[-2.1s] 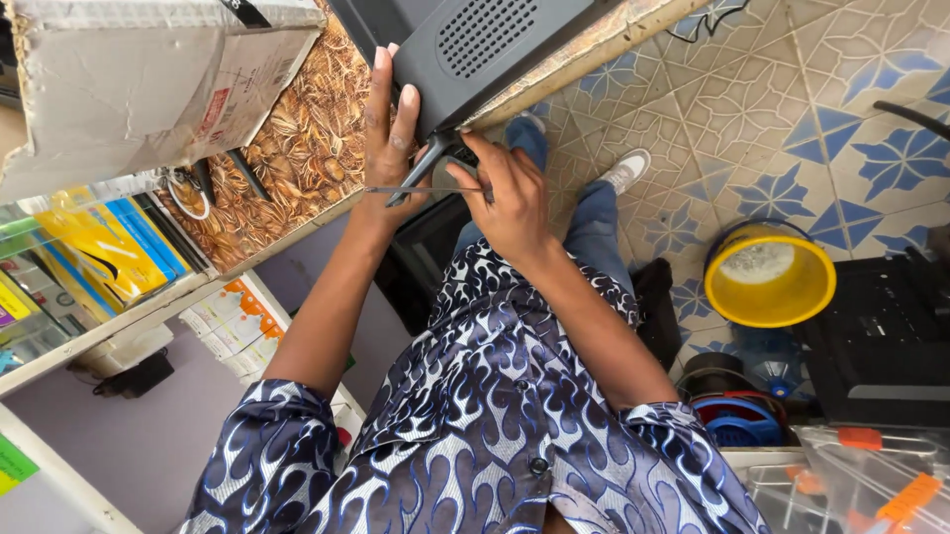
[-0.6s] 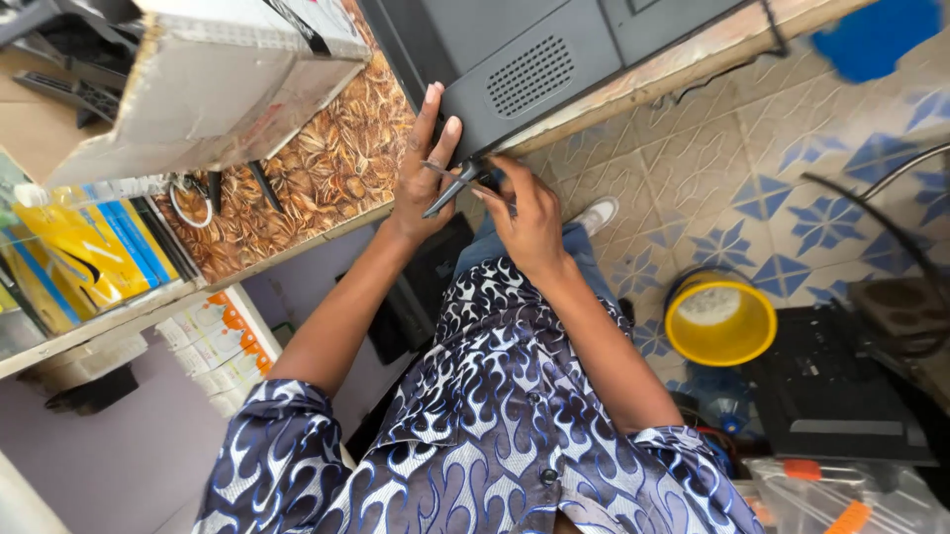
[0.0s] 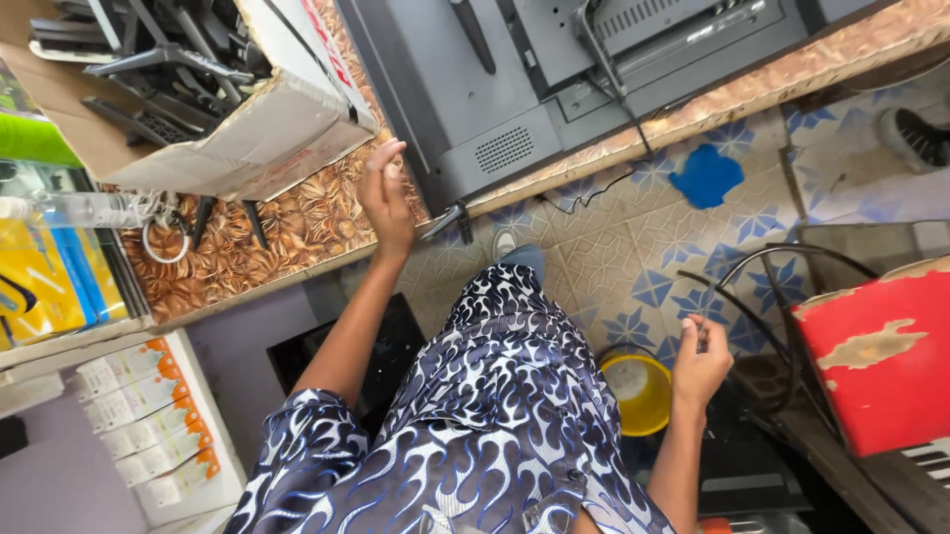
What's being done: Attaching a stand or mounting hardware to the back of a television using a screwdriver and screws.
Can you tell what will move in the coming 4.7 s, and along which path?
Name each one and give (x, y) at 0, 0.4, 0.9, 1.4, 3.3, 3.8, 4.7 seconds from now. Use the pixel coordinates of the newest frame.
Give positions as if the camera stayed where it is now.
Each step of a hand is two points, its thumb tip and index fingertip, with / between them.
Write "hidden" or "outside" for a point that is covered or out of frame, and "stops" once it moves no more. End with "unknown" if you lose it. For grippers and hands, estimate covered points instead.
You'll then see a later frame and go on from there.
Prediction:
purple-handled screwdriver: (698, 329) (671, 230) (723, 105) (777, 60) outside outside outside
dark V-shaped TV stand leg: (589, 27) (589, 27) (589, 27) (589, 27) hidden outside outside
left hand: (389, 166)/(401, 144) (502, 2)/outside outside outside (579, 20)/(555, 11) (937, 97)/(913, 80) outside
right hand: (687, 322)/(691, 317) (660, 229)/(659, 222) (713, 126)/(708, 122) (767, 82)/(757, 76) outside outside outside

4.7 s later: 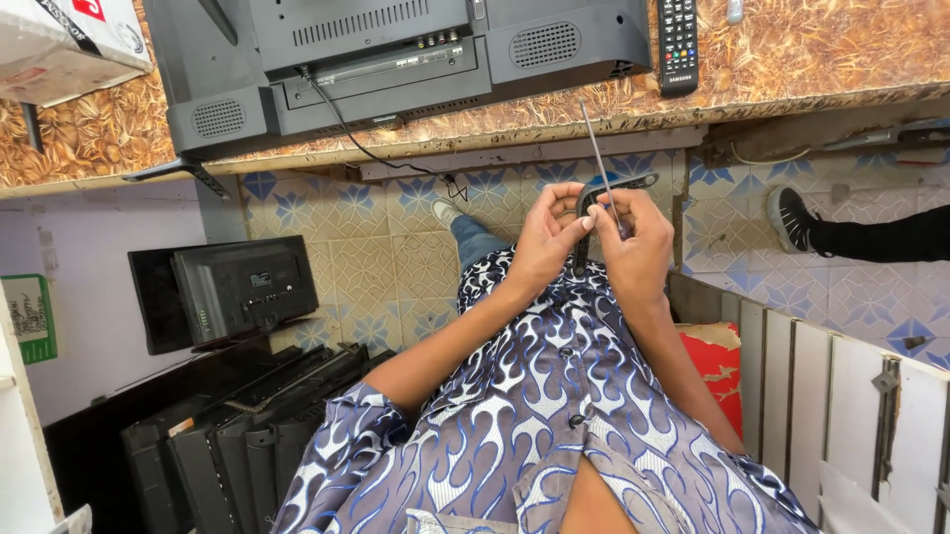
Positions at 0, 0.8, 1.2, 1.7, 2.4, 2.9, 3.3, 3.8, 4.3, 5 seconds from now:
purple-handled screwdriver: (606, 181) (603, 172) (614, 160) (612, 170) (723, 177) (739, 178) (700, 178) (726, 163) (676, 168) (622, 130)
dark V-shaped TV stand leg: (591, 193) (587, 196) (592, 192) (594, 191) (658, 197) (672, 196) (659, 186) (655, 179) (636, 169) (615, 132)
grey flat-screen television: (401, 52) (401, 52) (401, 52) (401, 52) (401, 52) (377, 15) (376, 8) (386, 51) stops
left hand: (590, 219)/(584, 188) (590, 221)/(581, 188) (595, 217)/(588, 184) (599, 214)/(585, 162) (646, 200)/(651, 127) (592, 69)/outside (576, 106)/(572, 33) (581, 140)/(596, 110) (617, 181)/(619, 156) (599, 139)/(607, 114)
right hand: (599, 205)/(600, 199) (594, 206)/(590, 202) (601, 201)/(596, 198) (605, 192)/(619, 201) (661, 200)/(664, 195) (673, 199)/(670, 204) (656, 194)/(656, 196) (652, 180)/(645, 173) (637, 173)/(639, 176) (614, 141)/(618, 144)

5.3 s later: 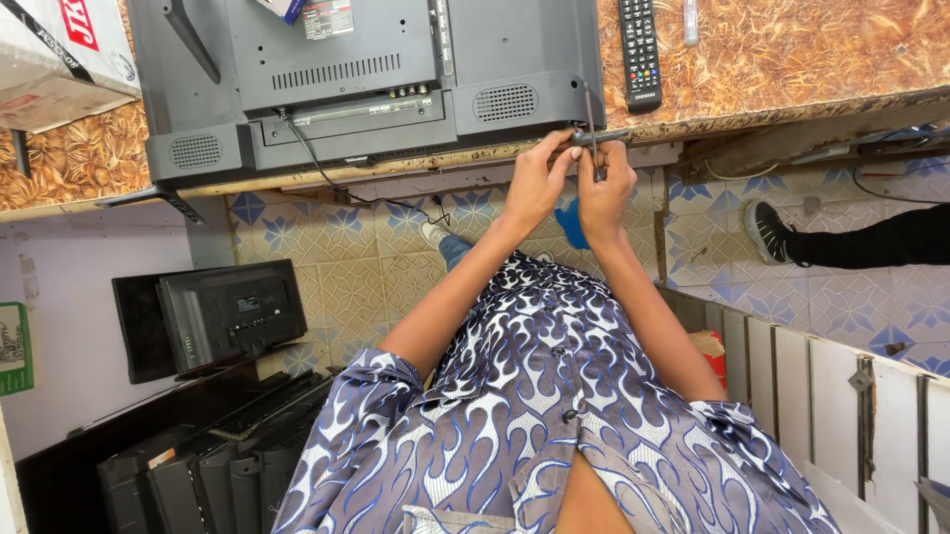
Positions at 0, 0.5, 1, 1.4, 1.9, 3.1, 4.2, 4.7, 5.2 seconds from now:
purple-handled screwdriver: (592, 133) (587, 123) (586, 122) (604, 172) hidden (628, 127) (600, 202) (589, 207) (588, 216)
left hand: (574, 145)/(579, 128) (569, 137)/(569, 109) (573, 133)/(574, 85) (577, 133)/(577, 85) (578, 135)/(578, 85) (574, 141)/(589, 119) stops
right hand: (587, 145)/(589, 149) (587, 139)/(588, 142) (583, 139)/(585, 145) (597, 194)/(591, 192) (604, 145)/(621, 124) (595, 134)/(607, 121) (607, 222)/(600, 209) (593, 226)/(583, 206) (584, 222)/(592, 226)

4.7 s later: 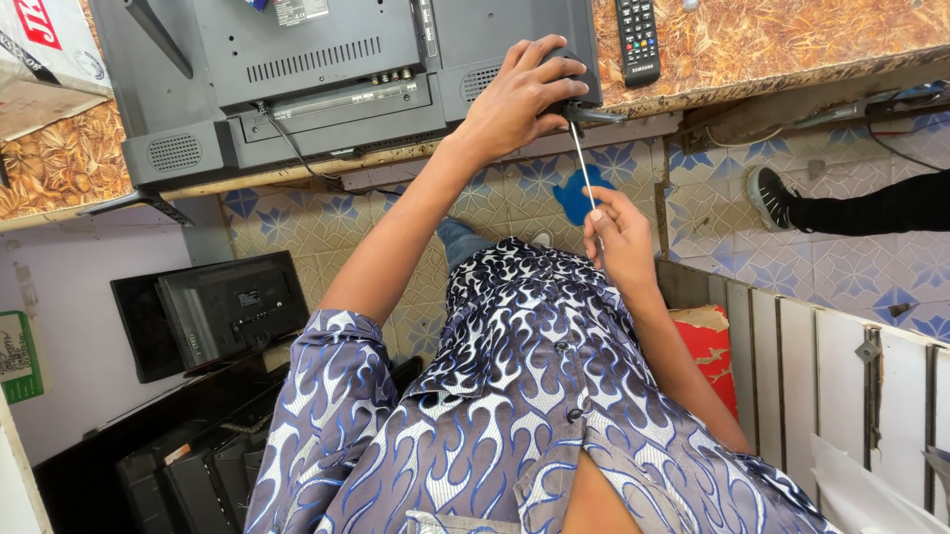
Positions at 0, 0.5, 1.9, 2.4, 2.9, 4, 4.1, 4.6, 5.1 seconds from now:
right hand: (594, 213)/(583, 192) (584, 208)/(592, 212) (590, 188)/(578, 207) (585, 192)/(576, 192) (592, 183)/(576, 187) (584, 193)/(574, 187) (583, 192)/(580, 190) (589, 184)/(574, 192) (582, 198)/(593, 187)

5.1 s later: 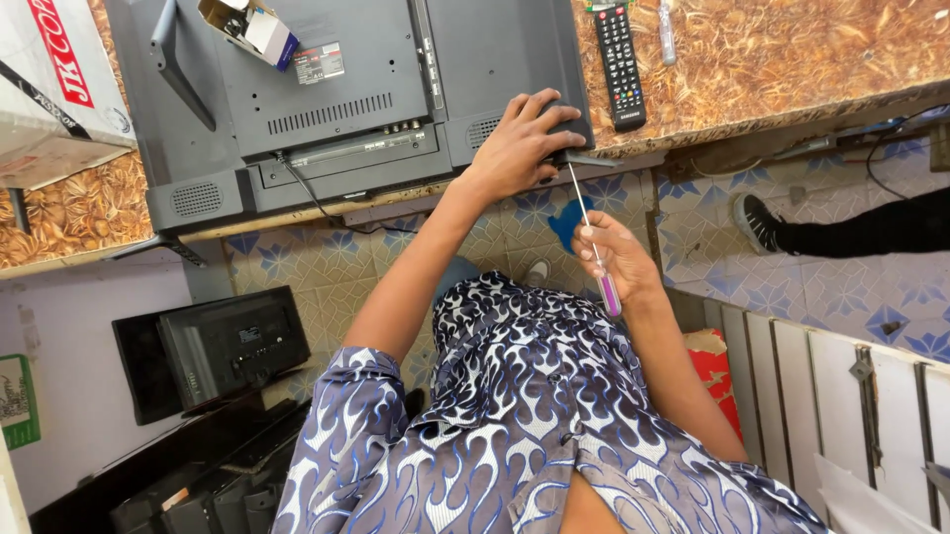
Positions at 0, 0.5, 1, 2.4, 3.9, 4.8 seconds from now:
purple-handled screwdriver: (591, 237) (585, 206) (574, 235) (558, 231) (571, 233) (573, 240)
left hand: (555, 175)/(582, 138) (562, 167)/(582, 115) (565, 167)/(579, 124) (563, 175)/(577, 111) (566, 179)/(575, 101) (564, 180)/(573, 102)
right hand: (581, 232)/(590, 222) (591, 218)/(587, 217) (567, 225)/(567, 221) (560, 217)/(550, 209) (563, 252)/(575, 219) (567, 249)/(570, 221)

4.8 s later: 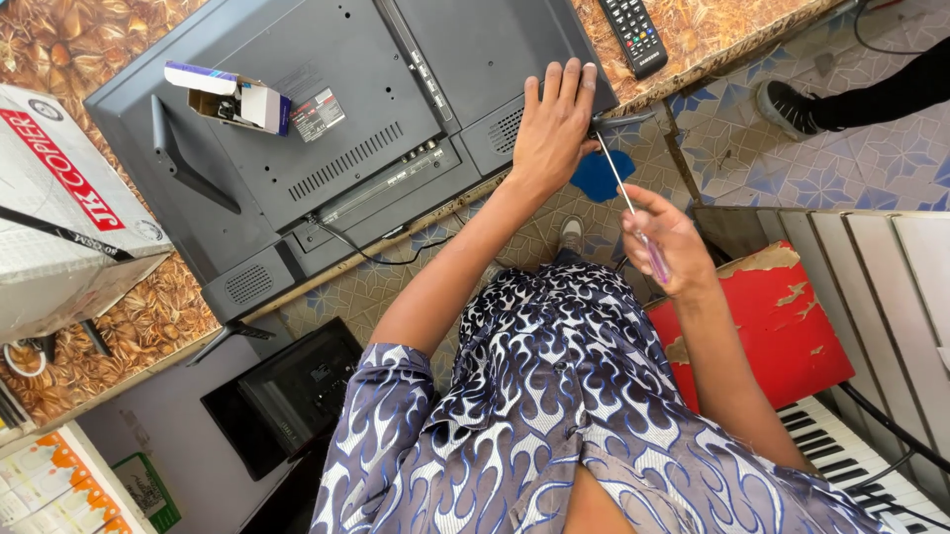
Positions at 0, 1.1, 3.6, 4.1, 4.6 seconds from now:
purple-handled screwdriver: (631, 208) (624, 194) (644, 273) (629, 255) (625, 220)
dark V-shaped TV stand leg: (606, 123) (608, 121) hidden hidden (580, 117)
right hand: (628, 220)/(620, 188) (626, 203)/(617, 170) (643, 276)/(641, 252) (623, 255)/(628, 233) (624, 240)/(632, 220)

